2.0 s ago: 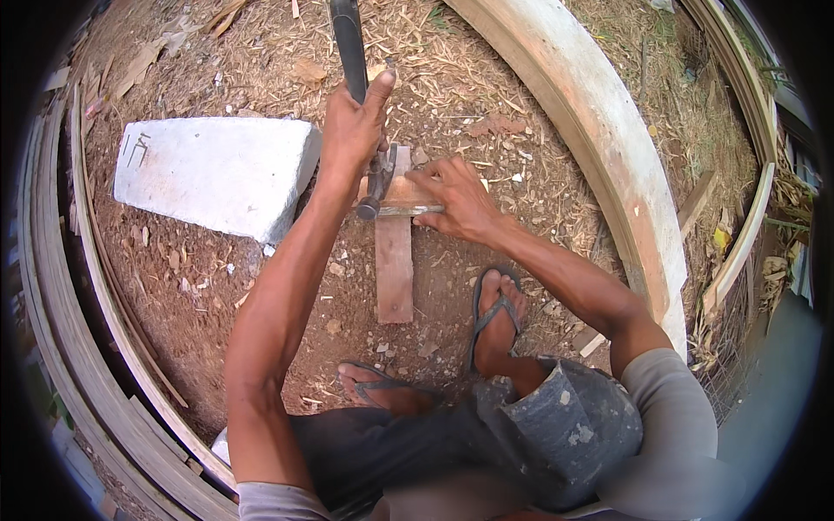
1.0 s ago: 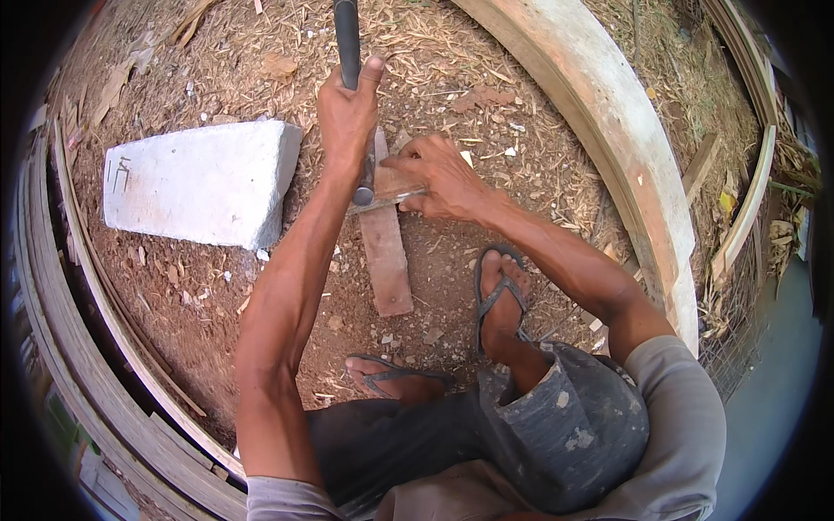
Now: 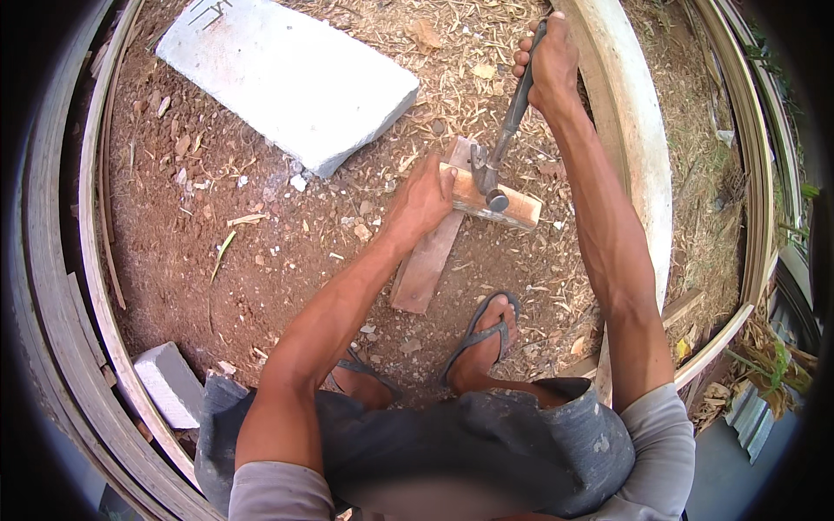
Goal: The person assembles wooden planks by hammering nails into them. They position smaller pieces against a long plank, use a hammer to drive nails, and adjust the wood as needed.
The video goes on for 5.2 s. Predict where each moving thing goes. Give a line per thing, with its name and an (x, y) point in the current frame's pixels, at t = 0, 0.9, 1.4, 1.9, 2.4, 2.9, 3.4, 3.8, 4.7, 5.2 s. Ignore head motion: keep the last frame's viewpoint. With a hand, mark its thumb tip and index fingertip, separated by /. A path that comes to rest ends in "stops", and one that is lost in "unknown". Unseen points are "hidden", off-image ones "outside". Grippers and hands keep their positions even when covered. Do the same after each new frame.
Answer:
claw hammer with black grip: (516, 115) (522, 138) (518, 122) (527, 140) (522, 138) (508, 116) (489, 109) (436, 143) (475, 155) (446, 151)
reddish wooden plank with nail: (437, 234) (437, 234) (434, 231) (439, 234) (441, 240) (434, 230) (433, 225) (411, 240) (467, 246) (460, 243)
short pale orange wooden block: (489, 197) (502, 202) (481, 190) (492, 204) (495, 205) (485, 188) (490, 192) (472, 189) stops
left hand: (449, 170)/(435, 161) (451, 168)/(442, 172) (462, 209)/(440, 124) (435, 207)/(455, 158) (441, 214)/(460, 161) (441, 187)/(452, 128) (448, 136)/(452, 135) (425, 134)/(416, 144) (444, 140)/(422, 145) (427, 123)/(418, 112)
right hand: (558, 16)/(528, 26) (589, 13)/(559, 24) (574, 21)/(544, 38) (594, 31)/(560, 44) (587, 11)/(556, 30) (569, 0)/(552, 14) outside outside outside outside

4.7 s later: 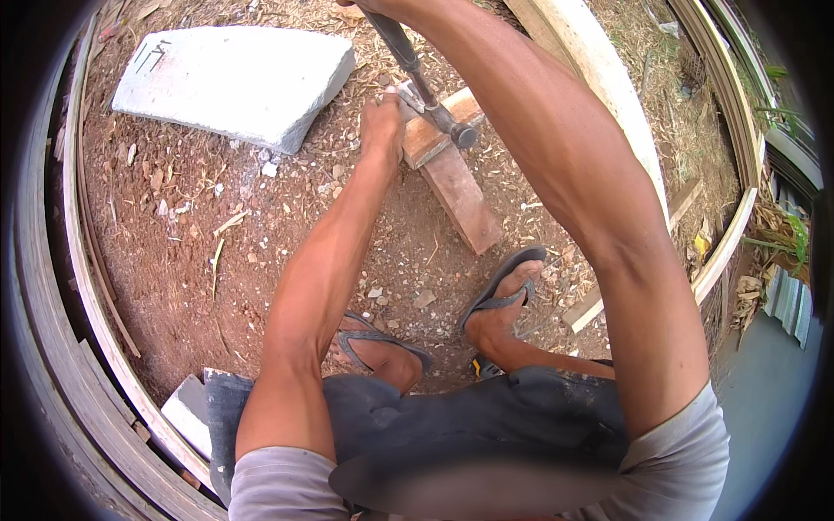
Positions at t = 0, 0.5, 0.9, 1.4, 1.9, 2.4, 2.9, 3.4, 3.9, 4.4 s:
claw hammer with black grip: (409, 65) (380, 66) (392, 58) outside (488, 106) (503, 126) (470, 85) (521, 178) stops
reddish wooden plank with nail: (444, 176) (436, 172) (441, 173) (434, 150) (439, 168) (443, 172) (443, 172) (433, 161) (457, 102) (336, 113)
short pale orange wooden block: (440, 128) (440, 128) (440, 128) (440, 128) (440, 128) (448, 114) (391, 122) (372, 113) (315, 226) (320, 223)
left hand: (392, 90)/(376, 107) (371, 80)/(363, 77) (409, 70)/(403, 76) (420, 92)/(394, 104) (423, 78)/(398, 97) (436, 139)/(419, 98) (366, 164)/(356, 117) (357, 158)/(339, 128) (309, 269)/(283, 225) (303, 187)/(273, 173)
right hand: outside outside outside (291, 1)/(301, 25) (541, 121)/(527, 152) (500, 50)/(496, 92) (442, 92)/(470, 99) (448, 199)/(467, 142) (451, 155)/(461, 122) (324, 166)/(325, 147)

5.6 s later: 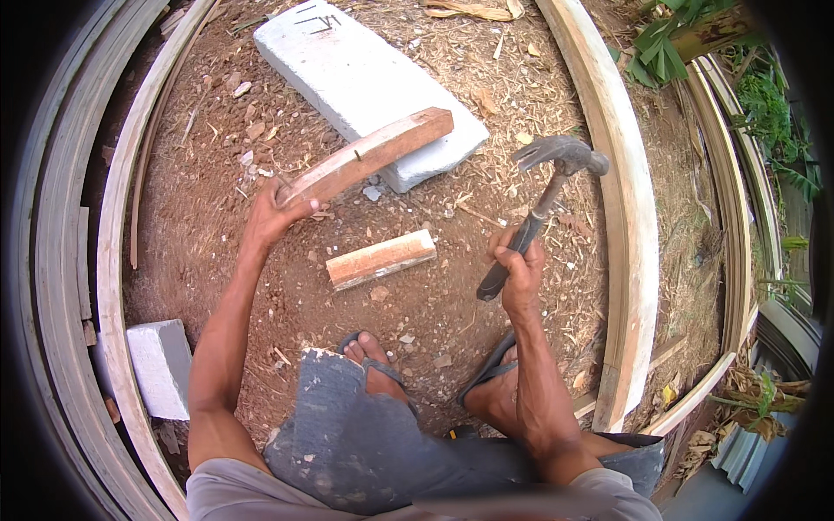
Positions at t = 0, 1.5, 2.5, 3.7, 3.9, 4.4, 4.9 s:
claw hammer with black grip: (534, 221) (531, 109) (445, 160) (558, 159) (450, 198) (500, 222) (429, 190)
left hand: (318, 205)/(293, 189) (346, 206)/(317, 184) (331, 217)/(319, 182) (329, 224)/(324, 184) (329, 223)/(328, 186) (325, 224)/(326, 189) (331, 220)/(329, 189)
right hand: (497, 240)/(501, 238) (517, 184)/(486, 189) (444, 178)/(454, 200) (510, 225)/(480, 217) (453, 227)/(460, 221) (446, 216)/(454, 214) (432, 213)/(446, 219)

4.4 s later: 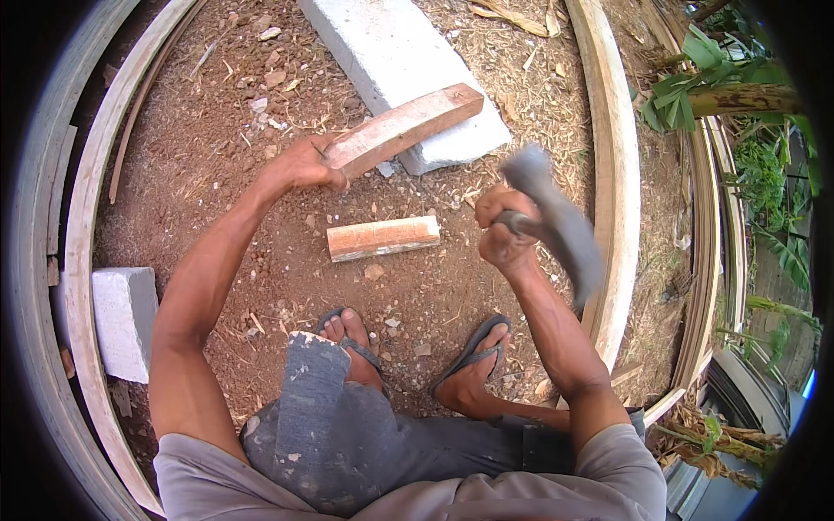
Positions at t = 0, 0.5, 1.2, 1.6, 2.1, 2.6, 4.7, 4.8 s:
claw hammer with black grip: (524, 224) (447, 178) (516, 234) (516, 234) (516, 234) (516, 234) (521, 234) (530, 235)
reddish wooden plank with nail: (401, 128) (403, 129) (393, 65) (464, 87) (475, 153) (466, 178) (411, 200) (416, 200)
short pale orange wooden block: (383, 238) (383, 238) (383, 238) (456, 273) (560, 408) (558, 401) hidden hidden
left hand: (333, 190)/(338, 154) (341, 187)/(341, 156) (333, 119)/(336, 122) (394, 119)/(390, 116) (418, 171)/(416, 137) (432, 195)/(420, 159) (339, 225)/(357, 221) (342, 210)/(366, 217)
right hand: (475, 207)/(477, 207) (446, 201)/(455, 210) (389, 240)/(409, 198) (444, 297)/(467, 275) (540, 412)/(560, 412) (541, 402)/(559, 400) (503, 262)/(515, 251) (514, 260)/(523, 251)

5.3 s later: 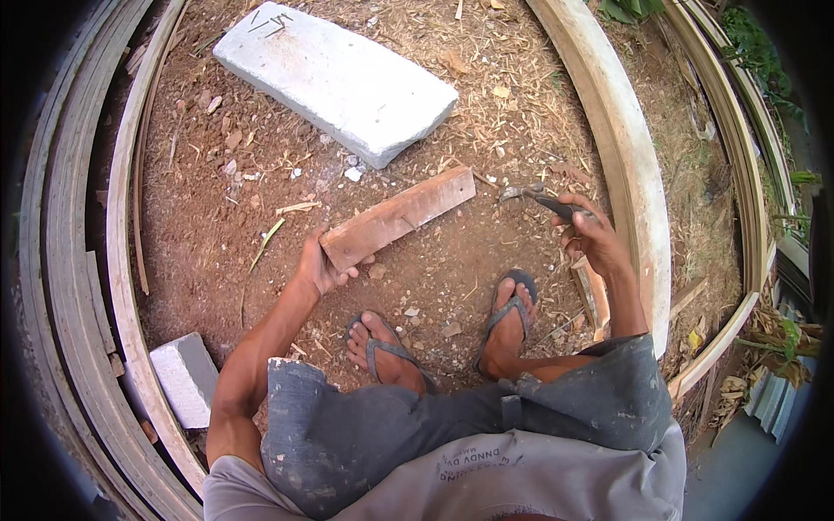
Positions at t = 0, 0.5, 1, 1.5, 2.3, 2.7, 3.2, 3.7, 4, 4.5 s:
claw hammer with black grip: (554, 204) (540, 190) (429, 187) (380, 174) (363, 168) (352, 170) (332, 179) (294, 153) (283, 146) (300, 156)
reddish wooden plank with nail: (400, 216) (393, 207) (398, 214) (413, 219) (403, 230) (401, 231) (395, 237) (394, 243) (393, 243) (390, 229)
left hand: (323, 218)/(360, 233) (338, 242)/(318, 254) (385, 246)/(376, 208) (385, 240)/(383, 218) (363, 249)/(370, 225) (359, 251)/(368, 225) (356, 256)/(364, 230) (350, 253)/(355, 235) (349, 252)/(354, 238) (356, 245)/(364, 212)
right hand: (570, 216)/(562, 197) (554, 166)/(556, 159) (406, 145)/(416, 126) (317, 133)/(349, 109) (308, 99)/(322, 114) (298, 85)/(314, 111) (282, 118)/(301, 133) (293, 126)/(311, 147) (302, 134)/(323, 156) (331, 106)/(346, 145)

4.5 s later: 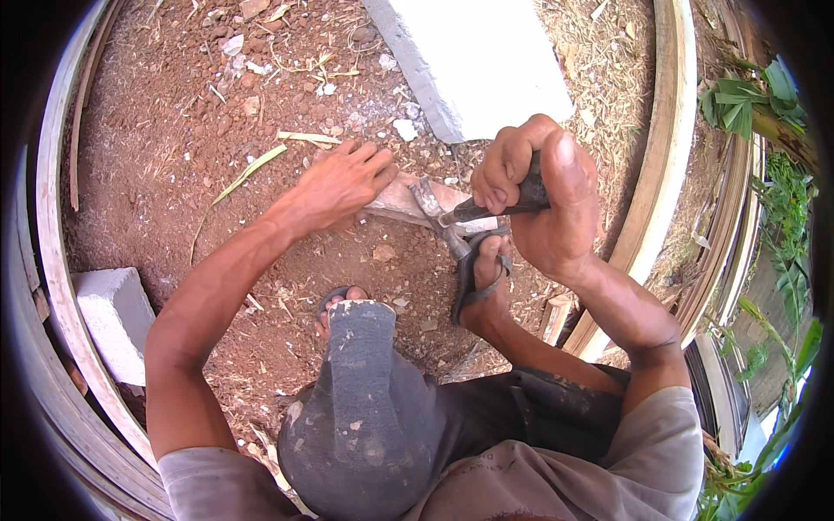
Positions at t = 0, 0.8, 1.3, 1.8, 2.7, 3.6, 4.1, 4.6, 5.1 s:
claw hammer with black grip: (480, 207) (481, 244) (494, 199) (472, 143) (435, 117) (379, 148) (358, 154) (352, 156) (367, 172)
reddish wooden plank with nail: (408, 198) (397, 192) (404, 197) (409, 196) (408, 199) (413, 220) stops
short pale orange wooden block: (555, 319) (555, 319) (555, 319) (555, 319) (555, 319) (555, 312) (606, 242) (452, 232) (443, 228)
left hand: (363, 203)/(389, 169) (356, 219)/(357, 154) (374, 220)/(358, 168) (370, 220)/(354, 167) (380, 221)/(365, 162) (371, 136)/(371, 120) (331, 141)/(338, 125) (319, 144)/(333, 127) (348, 167)/(358, 149)
right hand: (544, 125)/(502, 174) (518, 235)/(506, 272) (465, 125)/(474, 182) (405, 33)/(443, 83) (349, 27)/(370, 49) (540, 323)/(567, 304) (581, 255)/(618, 231) (438, 226)/(477, 179) (424, 241)/(456, 180)

